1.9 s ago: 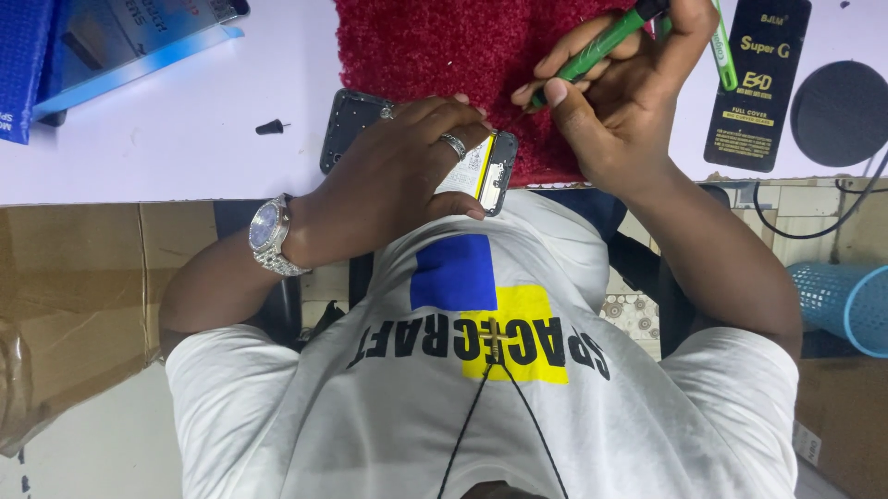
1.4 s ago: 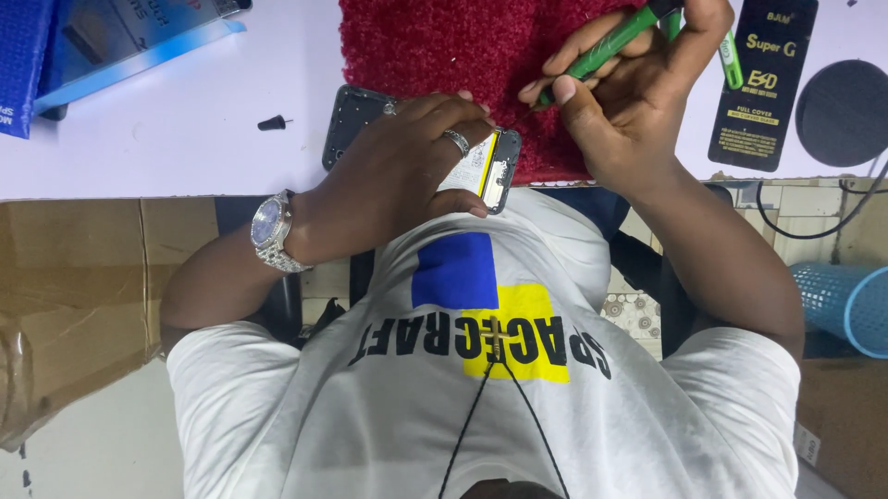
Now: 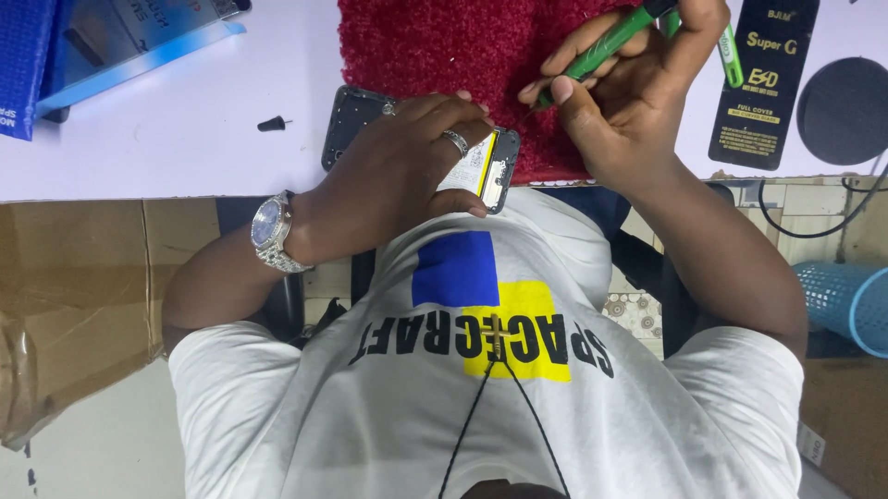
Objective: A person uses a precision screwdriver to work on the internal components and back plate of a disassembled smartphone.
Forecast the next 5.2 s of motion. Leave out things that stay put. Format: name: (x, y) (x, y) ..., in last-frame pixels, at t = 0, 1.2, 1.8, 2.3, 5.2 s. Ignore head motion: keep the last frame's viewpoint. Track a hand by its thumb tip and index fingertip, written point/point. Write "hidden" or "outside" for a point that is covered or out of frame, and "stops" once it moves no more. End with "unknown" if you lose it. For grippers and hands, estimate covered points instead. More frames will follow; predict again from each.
green precision screwdriver: (595, 54) (547, 82) (545, 96) (551, 90) hidden
left hand: (496, 212)/(488, 123) (452, 232)/(492, 130) (447, 221)/(491, 133) stops
right hand: (554, 76)/outside (521, 117)/(562, 30) (507, 136)/(557, 51) (511, 131)/(554, 33) unknown

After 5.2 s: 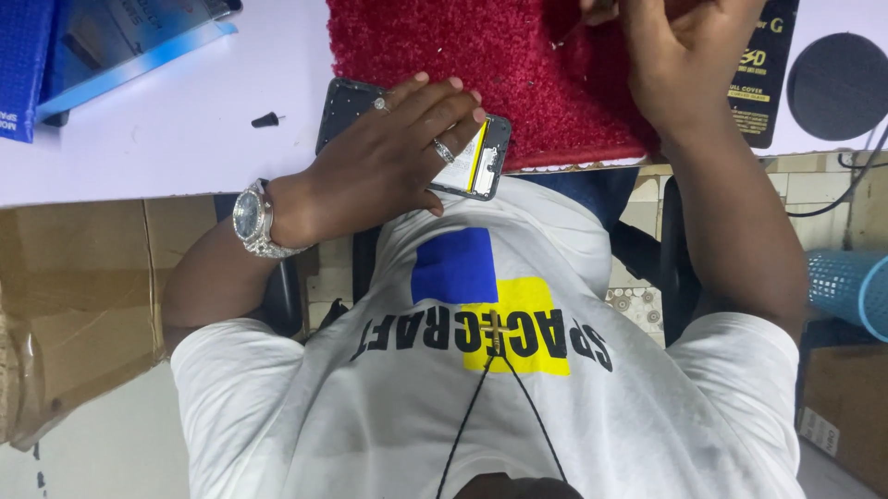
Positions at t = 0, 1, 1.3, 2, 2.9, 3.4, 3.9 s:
green precision screwdriver: hidden (565, 41) (561, 44) (567, 41) (555, 91) (557, 83) (552, 79)
left hand: (437, 209)/(484, 116) (437, 212)/(482, 114) (438, 208)/(486, 120) (453, 197)/(498, 130) (448, 203)/(485, 120) stops

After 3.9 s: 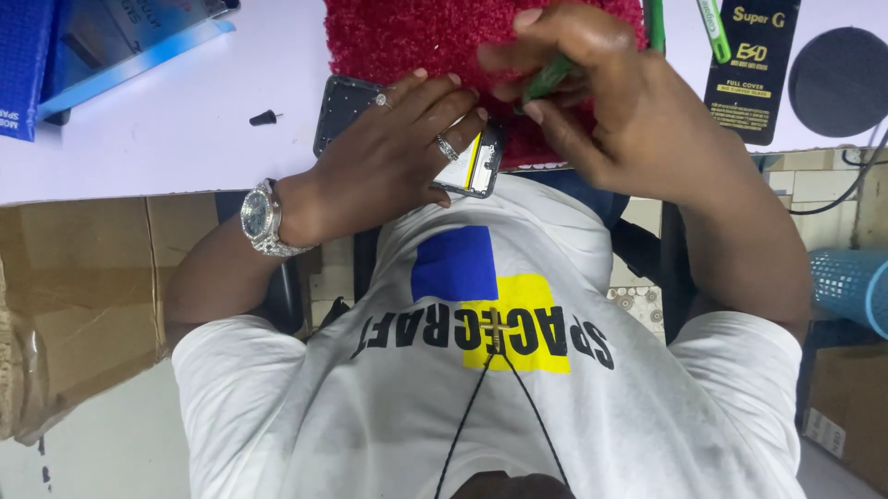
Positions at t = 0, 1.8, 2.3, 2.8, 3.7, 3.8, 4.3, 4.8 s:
green precision screwdriver: (548, 76) hidden hidden outside (592, 60) (593, 63) (584, 80) (577, 104)
left hand: (447, 202)/(483, 117) (447, 202)/(486, 117) (448, 200)/(486, 113) (451, 195)/(486, 114) (494, 82)/(496, 46) (497, 75)/(499, 49) (494, 84)/(496, 68) (489, 88)/(495, 79)

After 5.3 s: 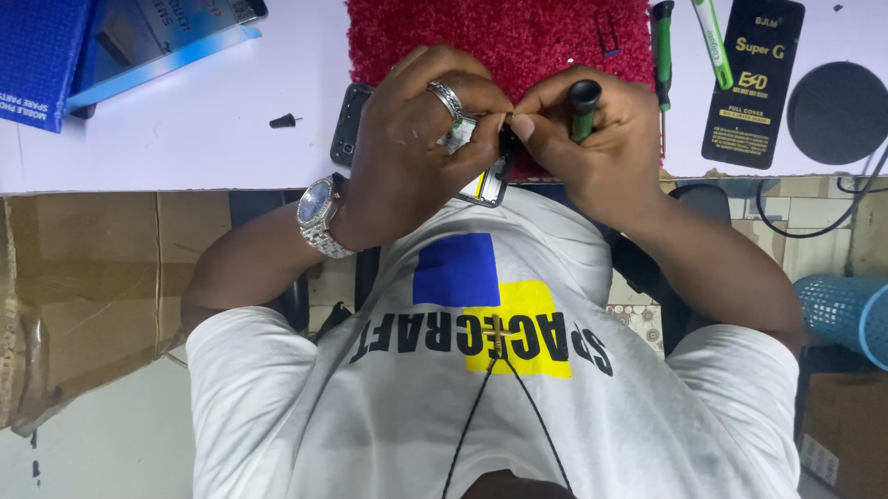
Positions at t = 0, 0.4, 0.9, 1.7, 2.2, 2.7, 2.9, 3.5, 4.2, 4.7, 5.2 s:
green precision screwdriver: (583, 116) (581, 105) (585, 114) (646, 146) (647, 150) (638, 156) (638, 155) (635, 156) (637, 149) (647, 115) (620, 89)
left hand: (499, 111)/(505, 107) (501, 103)/(511, 90) (513, 123)/(516, 117) (483, 87)/(500, 100) (487, 91)/(499, 97) (493, 91)/(499, 101) (492, 89)/(499, 101) (488, 90)/(499, 100) (492, 90)/(501, 98) (508, 110)/(513, 108) (498, 101)/(520, 80)
right hand: (513, 118)/(521, 122) (517, 121)/(521, 124) (514, 125)/(531, 123) (696, 157)/(712, 135) (699, 182)/(696, 142) (661, 173)/(681, 156) (661, 166)/(684, 155) (663, 176)/(676, 164) (662, 157)/(682, 148) (688, 116)/(710, 94) (652, 65)/(655, 57)

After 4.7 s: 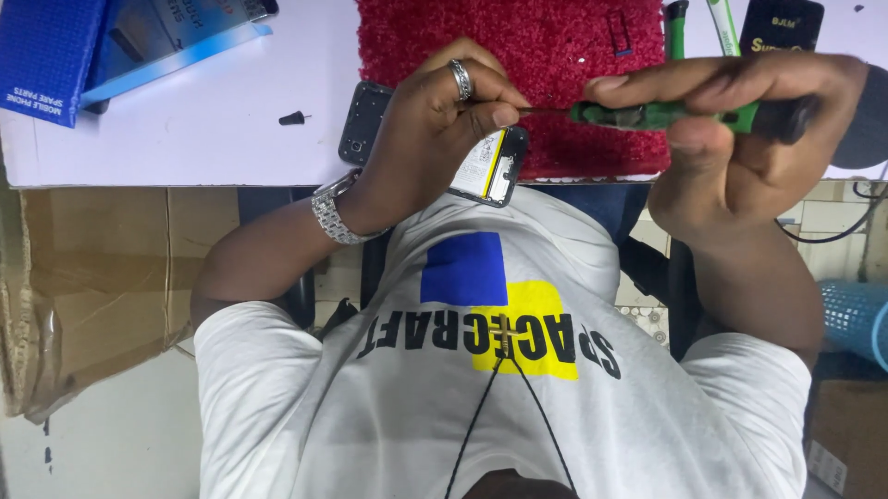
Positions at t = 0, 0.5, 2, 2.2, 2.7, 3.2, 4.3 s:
green precision screwdriver: (659, 116) (632, 90) (541, 122) (537, 124) (535, 120) (537, 117) (548, 101)
left hand: (518, 109)/(523, 107) (509, 100)/(531, 79) (478, 214)/(470, 149) (477, 212)/(484, 141) (480, 213)/(479, 142) (479, 215)/(469, 142) (476, 215)/(456, 147)
right hand: (701, 118)/(724, 96) (666, 65)/(668, 57) (528, 157)/(533, 68) (505, 150)/(534, 86) (518, 141)/(514, 89) (514, 159)/(530, 92) (500, 148)/(541, 57)

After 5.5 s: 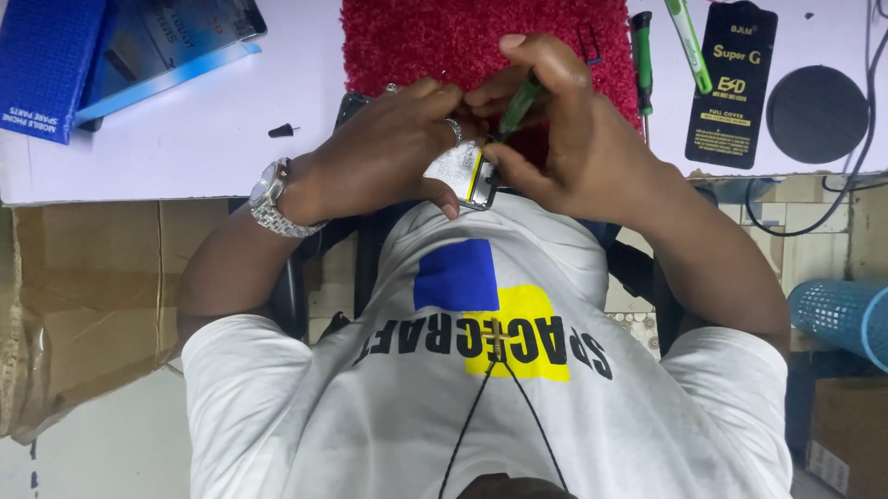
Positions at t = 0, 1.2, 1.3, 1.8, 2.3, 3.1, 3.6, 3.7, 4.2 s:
green precision screwdriver: (520, 104) (684, 26) (682, 40) (646, 66) (638, 66) (641, 66) (617, 105) (608, 111) (600, 118)
left hand: (458, 219)/(460, 141) (461, 216)/(486, 128) (460, 211)/(486, 128) (472, 198)/(486, 123) stops
right hand: (489, 149)/(505, 55) (653, 18)/outside (654, 33)/outside (614, 58)/(699, 26) (602, 67)/(692, 26) (609, 62)/(699, 24) (581, 110)/(666, 66) (575, 115)/(656, 72) (567, 126)/(640, 82)

